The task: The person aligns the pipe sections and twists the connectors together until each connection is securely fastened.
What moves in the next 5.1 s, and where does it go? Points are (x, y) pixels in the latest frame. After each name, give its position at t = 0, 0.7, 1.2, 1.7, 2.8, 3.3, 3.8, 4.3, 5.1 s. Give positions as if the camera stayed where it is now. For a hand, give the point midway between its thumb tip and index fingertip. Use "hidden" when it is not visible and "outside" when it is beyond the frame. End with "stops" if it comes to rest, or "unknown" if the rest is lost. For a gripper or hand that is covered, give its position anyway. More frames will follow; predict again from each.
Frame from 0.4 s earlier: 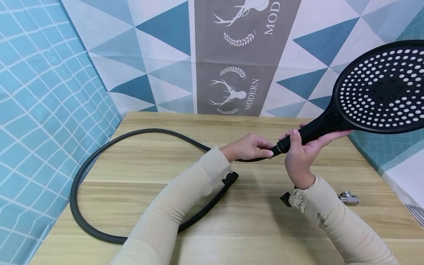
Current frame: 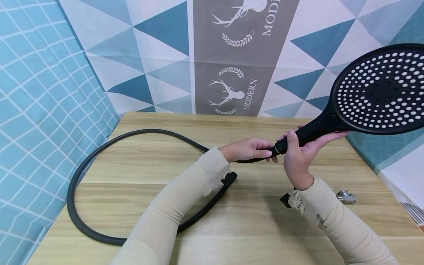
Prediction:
black handheld shower head: (366, 100) (362, 100) (363, 101) (357, 101) (357, 102) (362, 103) (359, 101) (363, 102) (364, 104)

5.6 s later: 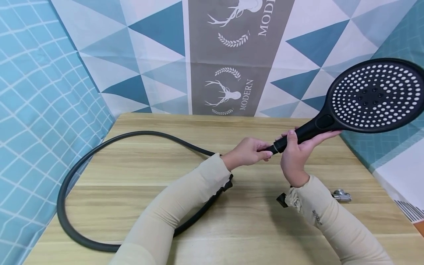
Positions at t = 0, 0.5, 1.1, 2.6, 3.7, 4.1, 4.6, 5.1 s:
black handheld shower head: (358, 105) (359, 104) (353, 112) (342, 134) (324, 151) (321, 152) (318, 155) (315, 157)
left hand: (270, 155) (272, 153) (269, 154) (250, 151) (245, 156) stops
right hand: (315, 130) (316, 128) (320, 131) (302, 138) (290, 150) (290, 151) (288, 155) (287, 157)

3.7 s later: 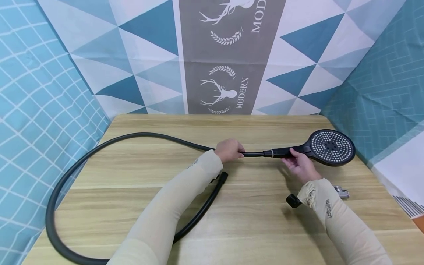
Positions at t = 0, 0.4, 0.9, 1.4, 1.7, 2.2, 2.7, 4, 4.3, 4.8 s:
black handheld shower head: (321, 149) (318, 149) (315, 153) (312, 155) (311, 157) (310, 157) (309, 158) (311, 161) (311, 161) (315, 165)
right hand: (287, 148) (286, 149) (285, 153) (283, 155) (282, 156) (282, 155) (283, 156) (280, 165) (280, 166) (280, 161)

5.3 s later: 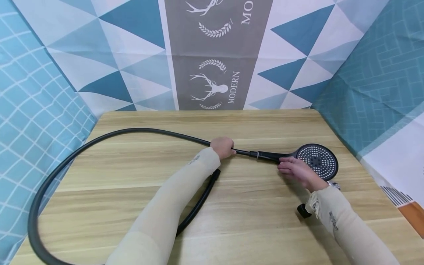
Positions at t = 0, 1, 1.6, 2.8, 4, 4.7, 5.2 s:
black handheld shower head: (306, 160) (301, 150) (304, 154) stops
chrome angle valve: (335, 186) (335, 186) (335, 186) (335, 186) (332, 186) (328, 186) (326, 179)
left hand: (230, 154) (227, 142) (228, 137) (208, 164) (210, 182) (216, 174) (213, 152)
right hand: (279, 162) (275, 153) (281, 155) (325, 176) (325, 189) (322, 190) (318, 183)

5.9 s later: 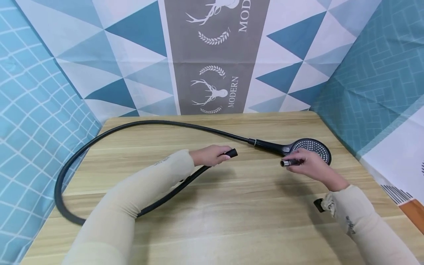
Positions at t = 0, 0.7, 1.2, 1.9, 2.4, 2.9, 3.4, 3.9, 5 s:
black flexible shower hose: (79, 152) (87, 144) stops
chrome angle valve: (291, 162) (263, 156) (256, 155) (252, 155) (253, 155) (252, 155) (250, 155) stops
left hand: (227, 159) (226, 163) (227, 164) (231, 167) (231, 168) stops
right hand: (283, 166) (256, 158) (249, 158) (245, 159) stops

